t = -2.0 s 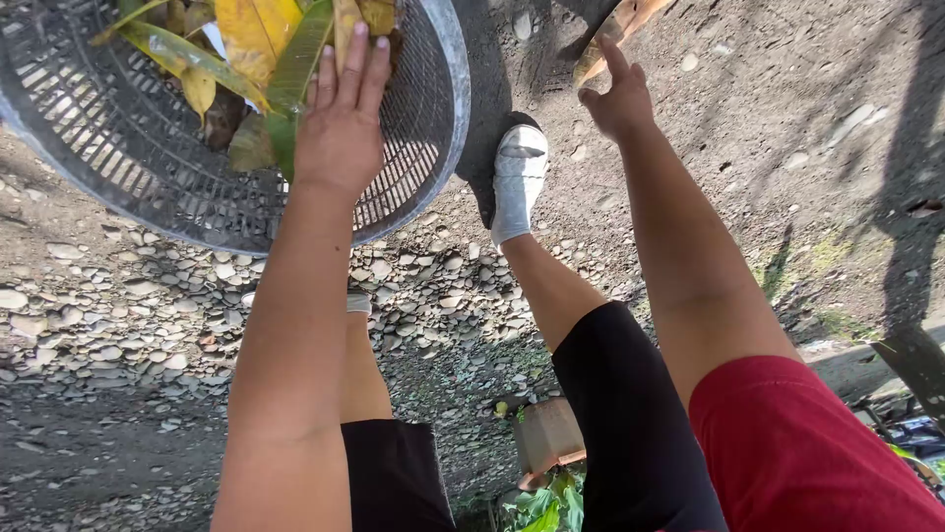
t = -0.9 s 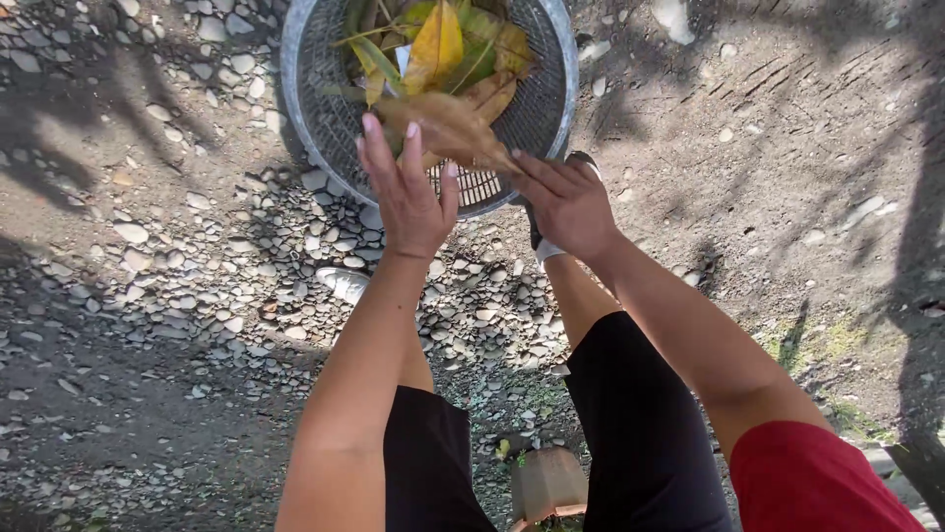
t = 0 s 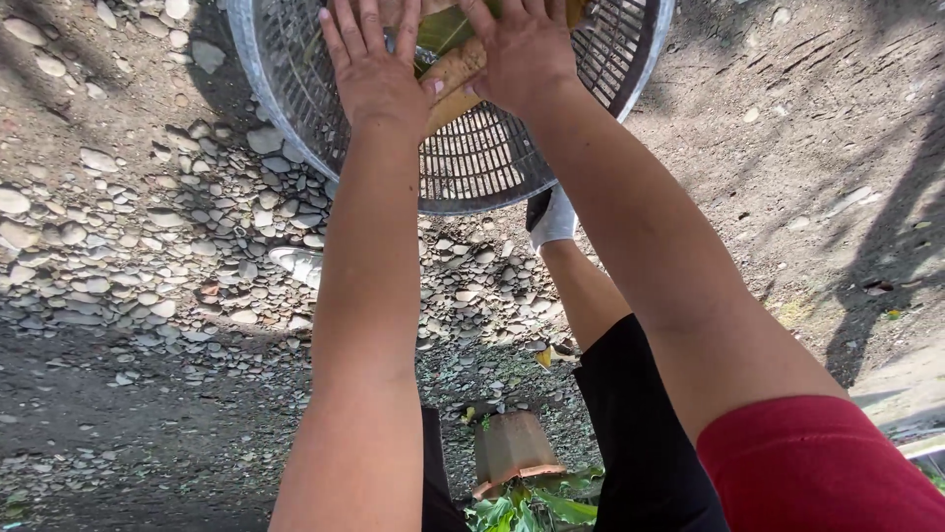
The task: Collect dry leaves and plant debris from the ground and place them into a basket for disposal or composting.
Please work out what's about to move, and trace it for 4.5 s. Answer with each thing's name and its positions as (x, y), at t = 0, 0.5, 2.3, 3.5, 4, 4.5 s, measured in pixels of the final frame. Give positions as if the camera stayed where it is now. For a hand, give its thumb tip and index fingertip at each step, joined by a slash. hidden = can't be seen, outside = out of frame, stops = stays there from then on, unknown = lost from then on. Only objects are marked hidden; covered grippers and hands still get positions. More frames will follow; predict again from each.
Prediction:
gray plastic mesh basket: (450, 59) (450, 59) outside outside outside outside
large orange-brown dry leaf: (402, 15) hidden (616, 321) stops
left hand: (438, 72)/outside (410, 99)/outside unknown
right hand: (476, 82)/outside (489, 60)/(488, 8) outside outside outside outside

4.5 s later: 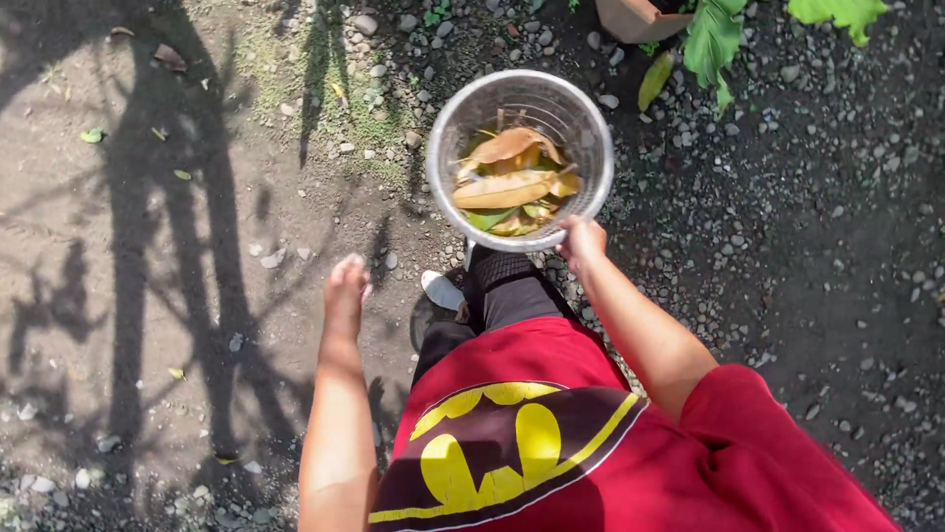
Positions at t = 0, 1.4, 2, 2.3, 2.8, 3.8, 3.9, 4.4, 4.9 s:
gray plastic mesh basket: (520, 160) (360, 17) outside (474, 7) (483, 0) stops
long yellow-green leaf: (656, 80) (656, 80) (656, 80) (656, 80) (656, 80) (616, 102) (596, 101) outside outside
long tan and olive leaf: (522, 172) (522, 172) (522, 172) (522, 172) (522, 172) (539, 188) (528, 170) (449, 60) (406, 13)
left hand: (359, 261)/(359, 256) (350, 86)/(356, 89) (420, 52)/(413, 55) (459, 69)/(459, 69) (468, 82)/(475, 94) (504, 191)/(508, 191) (496, 173)/(498, 174) (427, 93)/(423, 97) (400, 61)/(399, 64)
right hand: (565, 221)/(564, 220) (557, 241)/(562, 241) (593, 196)/(596, 196) (627, 154)/(631, 149) (636, 122)/(645, 117) (622, 115)/(622, 117) (608, 119)/(609, 119) (534, 11)/(532, 9) (503, 1)/outside

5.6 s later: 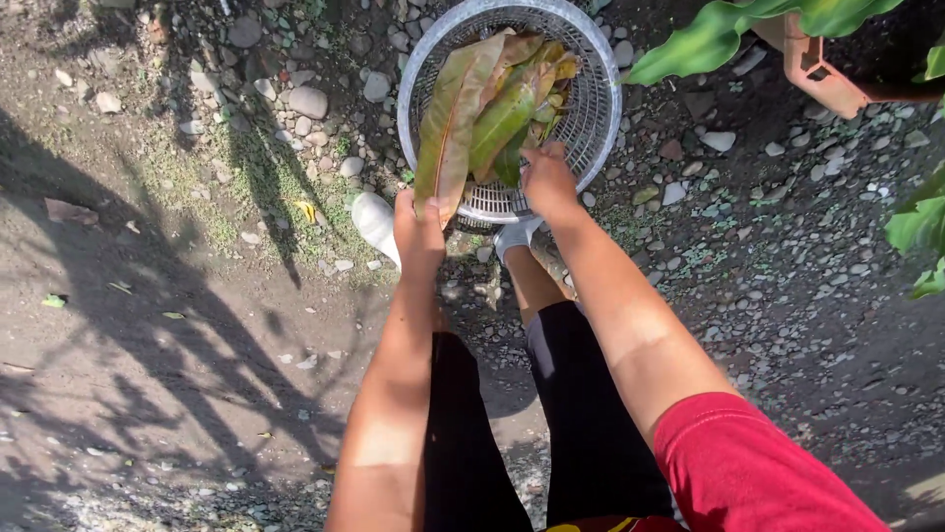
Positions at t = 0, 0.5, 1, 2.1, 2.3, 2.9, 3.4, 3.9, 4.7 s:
gray plastic mesh basket: (509, 109) (509, 109) (509, 109) (527, 88) (523, 82) (543, 67) (565, 60) (407, 182) outside
long tan and olive leaf: (453, 121) (509, 131) (474, 68) (474, 68) (474, 68) (474, 68) (474, 68) (474, 68) hidden
small bright yellow leaf: (307, 210) (307, 210) (307, 210) (307, 210) (307, 210) (307, 210) (309, 185) (324, 227) hidden
left hand: (428, 195)/(425, 189) (448, 162)/(445, 151) (486, 99)/(496, 48) (474, 125)/(472, 94) (370, 168)/(362, 146) (337, 207)/(322, 197) (334, 197)/(320, 190) (359, 266)/(329, 225) (242, 423)/(129, 390)
right hand: (529, 163)/(524, 141) (525, 156)/(507, 114) (496, 107)/(499, 39) (507, 122)/(499, 54) (508, 130)/(510, 65) (616, 99)/(632, 39) (639, 85)/(643, 54) (520, 204)/(534, 163) outside

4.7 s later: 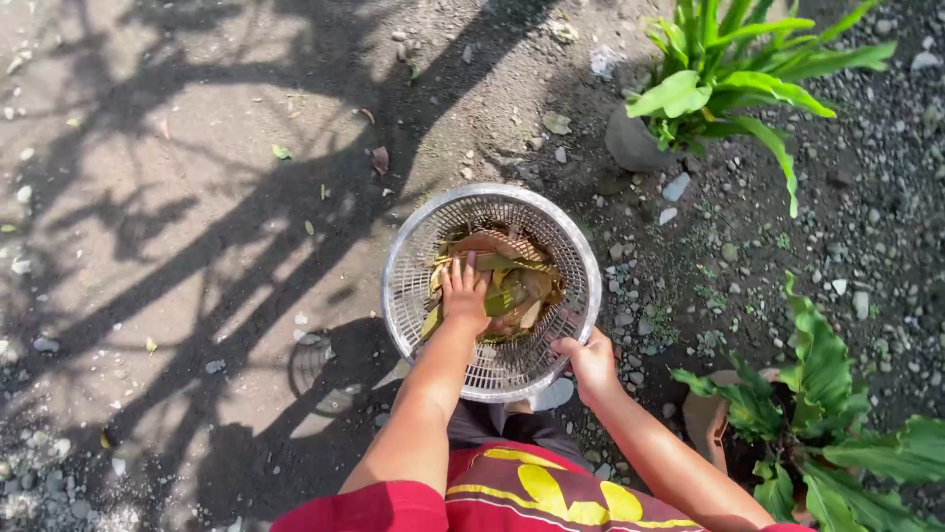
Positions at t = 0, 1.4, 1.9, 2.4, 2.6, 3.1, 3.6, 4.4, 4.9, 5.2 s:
gray plastic mesh basket: (492, 293) (340, 88) (296, 52) (234, 66) (217, 91) (253, 200) (292, 250) (306, 255) stops
small bent green leaf: hidden hidden hidden hidden hidden hidden (376, 60) (417, 80) (409, 79) (394, 93)
brown dry leaf fragment: (380, 160) (380, 160) (380, 160) (380, 160) (380, 160) (380, 160) (380, 160) (380, 160) (394, 165) (367, 184)
left hand: (498, 324)/(484, 270) (361, 183)/(348, 184) (317, 156)/(306, 160) (268, 172)/(257, 171) (258, 190)/(247, 192) (314, 231)/(310, 248) (348, 261)/(349, 263) (397, 170)/(390, 166) (405, 168)/(405, 169) (410, 177)/(414, 178)
right hand: (559, 344)/(561, 315) (367, 87)/(302, 37) (327, 155)/(267, 138) (280, 155)/(224, 151) (270, 166)/(213, 165) (287, 54)/(259, 44) (399, 38)/(391, 25) (426, 86)/(425, 77) (424, 80)/(422, 74) (409, 95)/(405, 86)

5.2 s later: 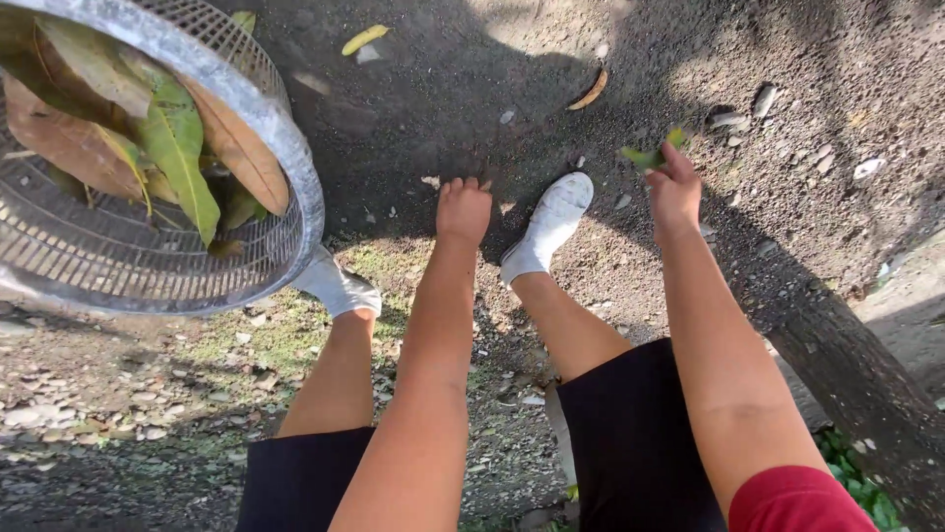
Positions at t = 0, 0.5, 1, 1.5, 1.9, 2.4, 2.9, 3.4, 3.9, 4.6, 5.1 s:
small bent green leaf: (653, 152) (340, 200) (196, 111) hidden hidden hidden hidden hidden hidden hidden hidden
brown dry leaf fragment: (433, 191) (215, 279) (103, 221) hidden hidden hidden hidden hidden hidden hidden hidden
small narrow pale yellow leaf: (365, 38) (365, 38) (365, 38) (365, 38) (365, 38) (365, 38) (365, 38) (381, 37) (345, 181) hidden hidden
small curled orange-brown leaf: (591, 92) (591, 92) (591, 92) (591, 92) (591, 92) (591, 92) (591, 92) (597, 100) (501, 97) hidden hidden
left hand: (480, 195)/(480, 193) (240, 288)/(225, 271) (158, 236)/(127, 208) (249, 203)/(131, 136) (275, 163)/(180, 97) (188, 183)/(139, 141) (415, 119)/(409, 77) (369, 53)/(353, 36) (343, 210)/(333, 199) (138, 280)/(127, 273) (148, 244)/(124, 229)
right hand: (647, 175)/(665, 144) (398, 234)/(353, 186) (257, 174)/(209, 123) (246, 183)/(167, 97) (270, 158)/(203, 78) (283, 227)/(225, 196) (604, 110)/(621, 97) (596, 93)/(612, 89) (503, 101)/(514, 93) (156, 184)/(148, 167) (116, 155)/(36, 137)

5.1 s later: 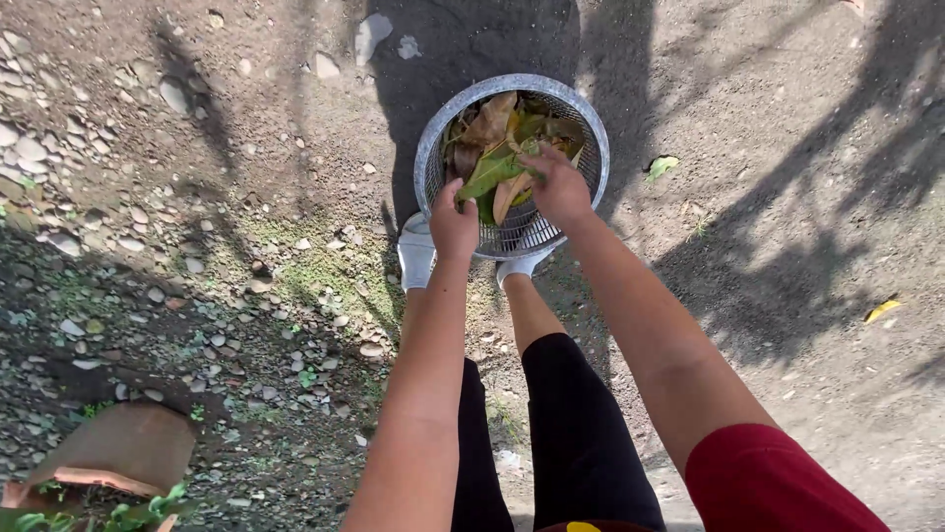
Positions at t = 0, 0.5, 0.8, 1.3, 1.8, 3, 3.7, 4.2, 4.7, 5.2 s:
gray plastic mesh basket: (511, 167) (502, 164) (497, 173) (577, 136) outside outside outside outside outside outside
left hand: (470, 198)/(459, 181) (415, 279)/(406, 264) (425, 283)/(406, 265) (431, 234)/(428, 204) outside outside outside outside outside outside
right hand: (541, 184)/(525, 155) (570, 194)/(587, 171) (567, 214)/(571, 207) (750, 199)/(732, 168) outside outside outside outside outside outside

